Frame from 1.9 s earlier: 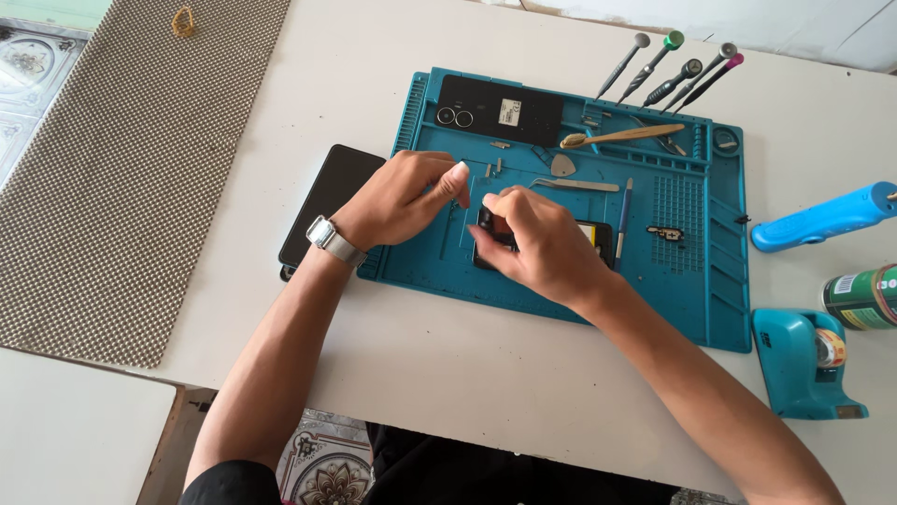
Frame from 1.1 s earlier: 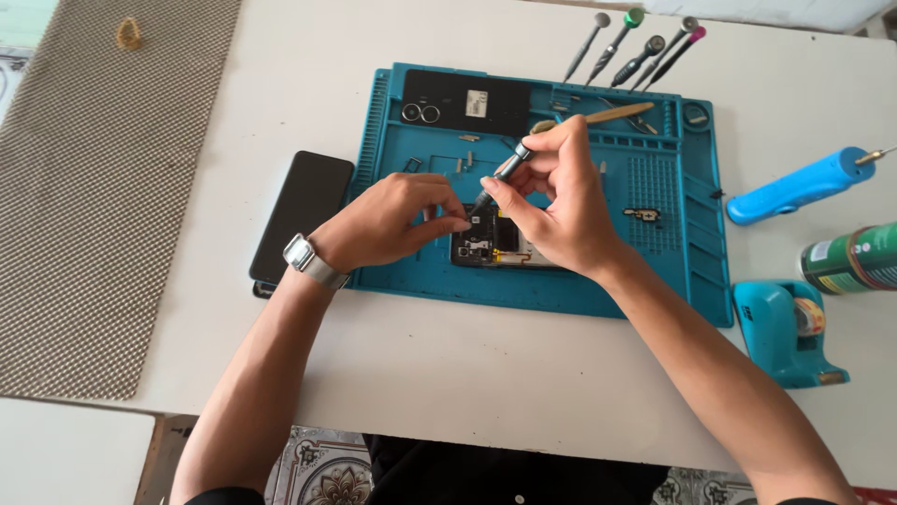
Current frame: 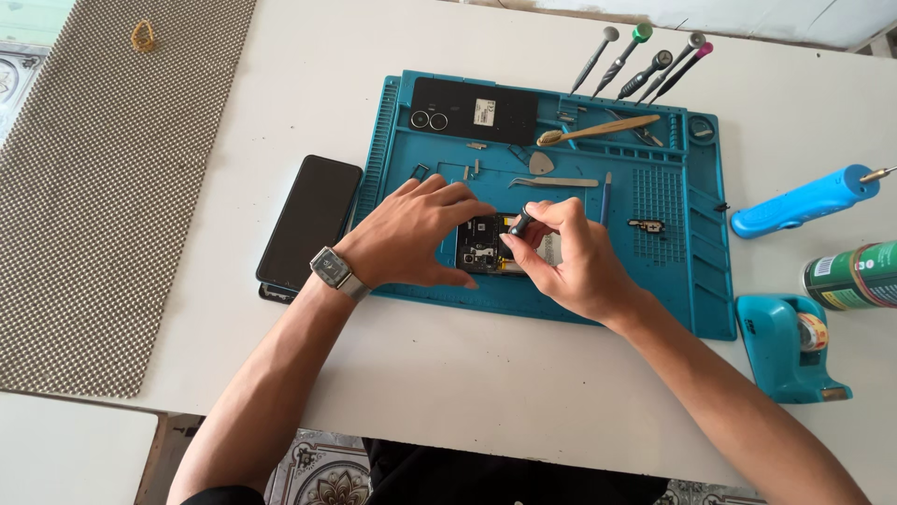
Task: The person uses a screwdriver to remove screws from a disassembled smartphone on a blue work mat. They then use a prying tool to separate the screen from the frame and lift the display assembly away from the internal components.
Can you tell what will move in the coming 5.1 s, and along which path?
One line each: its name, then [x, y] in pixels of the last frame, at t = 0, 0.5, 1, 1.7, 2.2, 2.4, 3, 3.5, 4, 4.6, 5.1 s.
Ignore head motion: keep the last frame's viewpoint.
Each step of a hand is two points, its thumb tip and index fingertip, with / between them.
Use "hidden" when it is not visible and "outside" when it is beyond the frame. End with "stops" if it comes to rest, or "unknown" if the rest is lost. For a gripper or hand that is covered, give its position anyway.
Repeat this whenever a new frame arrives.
dark precision screwdriver with silver cap: [517, 229] [510, 238] [511, 236] [517, 229] [514, 233] [512, 238] [514, 238] [514, 236] [516, 228] [585, 176] [637, 207]
left hand: [470, 295]/[489, 212] [470, 289]/[488, 212] [470, 288]/[487, 206] [471, 288]/[490, 212] [473, 286]/[491, 211] [472, 287]/[488, 214] [472, 288]/[489, 215] [472, 287]/[490, 213] [473, 287]/[490, 214] [467, 233]/[455, 225] [464, 248]/[453, 200]
right hand: [509, 246]/[533, 216] [493, 255]/[522, 232] [492, 253]/[516, 220] [505, 249]/[522, 224] [500, 253]/[520, 221] [503, 260]/[526, 225] [504, 261]/[525, 225] [508, 260]/[527, 225] [501, 246]/[528, 214] [584, 180]/[634, 155] [631, 210]/[675, 192]

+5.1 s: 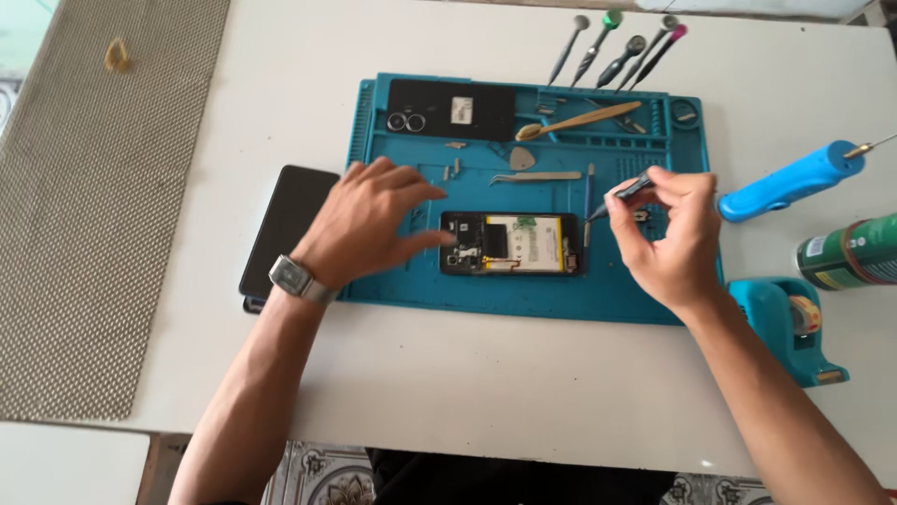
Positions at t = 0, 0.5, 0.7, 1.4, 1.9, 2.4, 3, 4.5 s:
opened black smartphone with exposed battery: [509, 243] [519, 239] [531, 240] [532, 241] [529, 242] [531, 244] [531, 244] [515, 245]
dark precision screwdriver with silver cap: [621, 196] [621, 202] [628, 212] [655, 205] [652, 202] [658, 202] [647, 209] [634, 214]
left hand: [450, 245]/[437, 198] [494, 282]/[500, 195] [498, 281]/[516, 194] [496, 280]/[515, 200] [497, 280]/[513, 204] [491, 283]/[515, 208] [491, 281]/[520, 206] [457, 278]/[464, 184]
right hand: [616, 199]/[657, 179] [614, 209]/[649, 183] [620, 219]/[644, 203] [645, 214]/[689, 191] [637, 211]/[683, 185] [647, 209]/[696, 190] [639, 214]/[683, 196] [607, 230]/[626, 179]

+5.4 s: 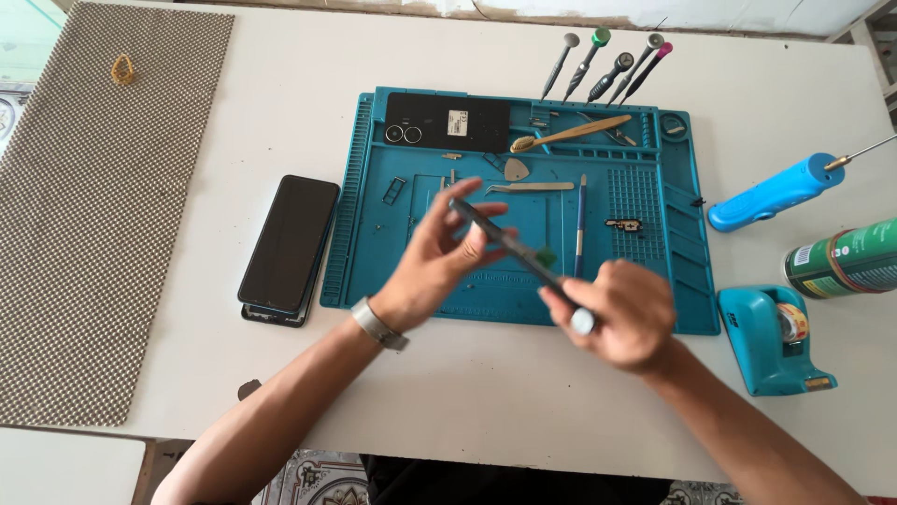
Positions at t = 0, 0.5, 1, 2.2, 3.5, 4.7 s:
opened black smartphone with exposed battery: [516, 255] [484, 269] [445, 248] [452, 279] [483, 321] [485, 326]
dark precision screwdriver with silver cap: [584, 317] [537, 326] [622, 221] [632, 226] stops
blue-handled prying tool: [580, 226] [580, 226] [580, 226] [603, 241] [613, 285] [606, 292]
left hand: [478, 237]/[477, 186] [461, 232]/[495, 214] [409, 195]/[469, 207] [395, 204]/[498, 225] [488, 254]/[520, 264] [497, 264]/[512, 276]
right hand: [547, 293]/[569, 284] [519, 343]/[540, 302] [614, 218]/[627, 216] [578, 247]/[590, 239] [589, 274]/[606, 277] [585, 282]/[598, 284]

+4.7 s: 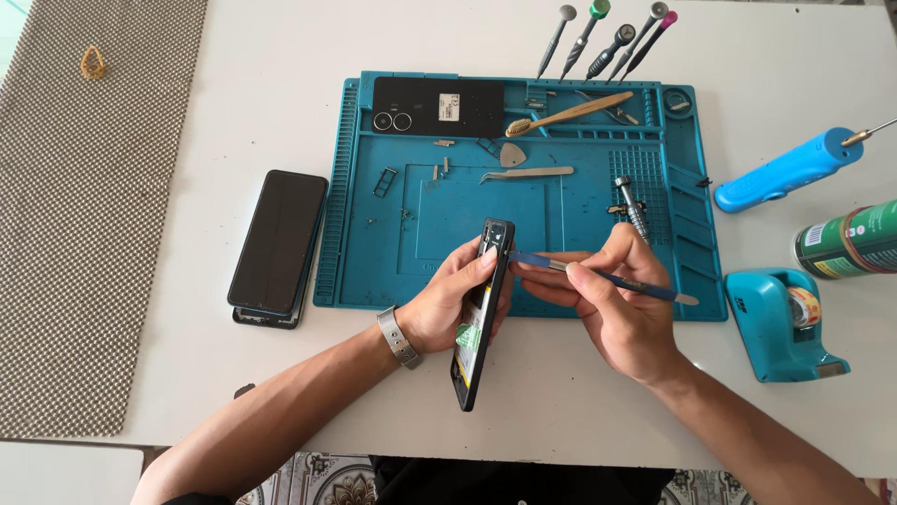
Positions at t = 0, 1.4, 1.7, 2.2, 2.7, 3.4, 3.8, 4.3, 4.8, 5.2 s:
opened black smartphone with exposed battery: [481, 314] [479, 314] [481, 312] [483, 310] [486, 312] [460, 263] [470, 254] [457, 224] [455, 219] [449, 278]
blue-handled prying tool: [603, 276] [605, 283] [607, 282] [614, 286] [617, 277] hidden hidden [543, 218] stops
gray triangular opening pick: [512, 156] [512, 156] [512, 156] [512, 156] [512, 156] [512, 156] [509, 158] [510, 139] [534, 119] [469, 174]
left hand: [490, 250]/[506, 261] [487, 249]/[510, 258] [492, 248]/[502, 260] [498, 253]/[502, 252] [499, 257]/[505, 258] [450, 210]/[459, 207] [470, 218]/[472, 205] [429, 196]/[435, 180] [429, 188]/[438, 182] [420, 207]/[471, 206]
right hand: [582, 265]/[595, 266] [583, 271]/[598, 271] [582, 270]/[597, 272] [588, 271]/[609, 281] [589, 264]/[608, 266] [555, 222]/[574, 204] [508, 162]/[527, 153] [504, 143]/[523, 142] [524, 129]/[527, 124] [470, 183]/[467, 197]

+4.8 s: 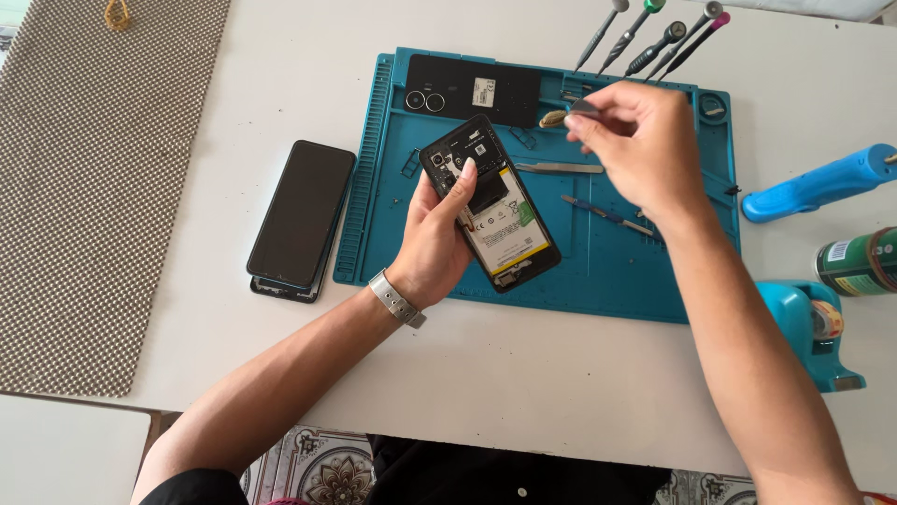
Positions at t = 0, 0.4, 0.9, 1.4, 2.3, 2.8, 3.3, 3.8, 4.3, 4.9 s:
opened black smartphone with exposed battery: [489, 203] [483, 262] [486, 268] [491, 267] [502, 280] [505, 263] [505, 263] [499, 260] [495, 259] [496, 293]
gray triangular opening pick: [583, 108] [521, 157] [507, 184] [513, 183] [528, 163] stops
left hand: [469, 168]/[474, 164] [463, 186]/[511, 191] [472, 201]/[500, 213] [477, 192]/[506, 207] [488, 208]/[526, 209] [488, 191]/[529, 187] [487, 194]/[521, 191] [492, 198]/[514, 189] [504, 208]/[509, 196] [535, 310]/[521, 215]
right hand: [571, 118]/[574, 114] [521, 166]/[514, 181] [512, 176]/[507, 196] [505, 186]/[514, 222] [543, 146]/[536, 191] [540, 152]/[538, 192] [534, 158]/[525, 196] [537, 158]/[530, 197] [535, 162]/[543, 208] [508, 185]/[530, 217]

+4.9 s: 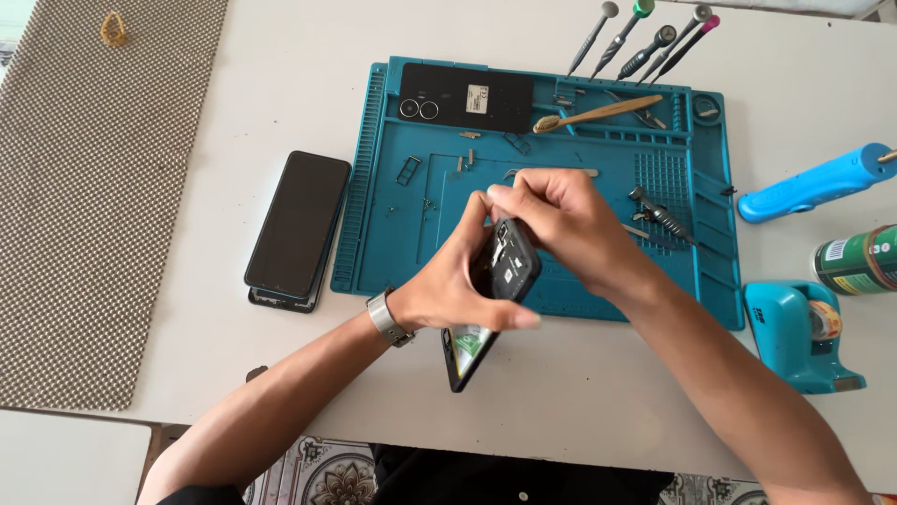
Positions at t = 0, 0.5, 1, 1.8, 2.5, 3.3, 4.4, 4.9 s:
opened black smartphone with exposed battery: [489, 300] [483, 258] [485, 270] [484, 266] [475, 268] [474, 266] [483, 250] [475, 249]
gray triangular opening pick: [520, 173] [518, 168] [507, 195] [512, 194] [505, 202] [505, 229] [514, 187] [508, 191]
left hand: [528, 316]/[513, 222] [464, 202]/[520, 188] [462, 235]/[522, 198] [467, 236]/[519, 194] [454, 252]/[511, 211] [452, 276]/[517, 200] [491, 274]/[513, 180] [479, 253]/[510, 180]
right hand: [499, 193]/[522, 224] [527, 164]/[527, 162] [515, 194]/[517, 189] [522, 185]/[516, 185] [521, 192]/[513, 189] [514, 214]/[509, 211] [527, 183]/[522, 175] [512, 190]/[511, 178]

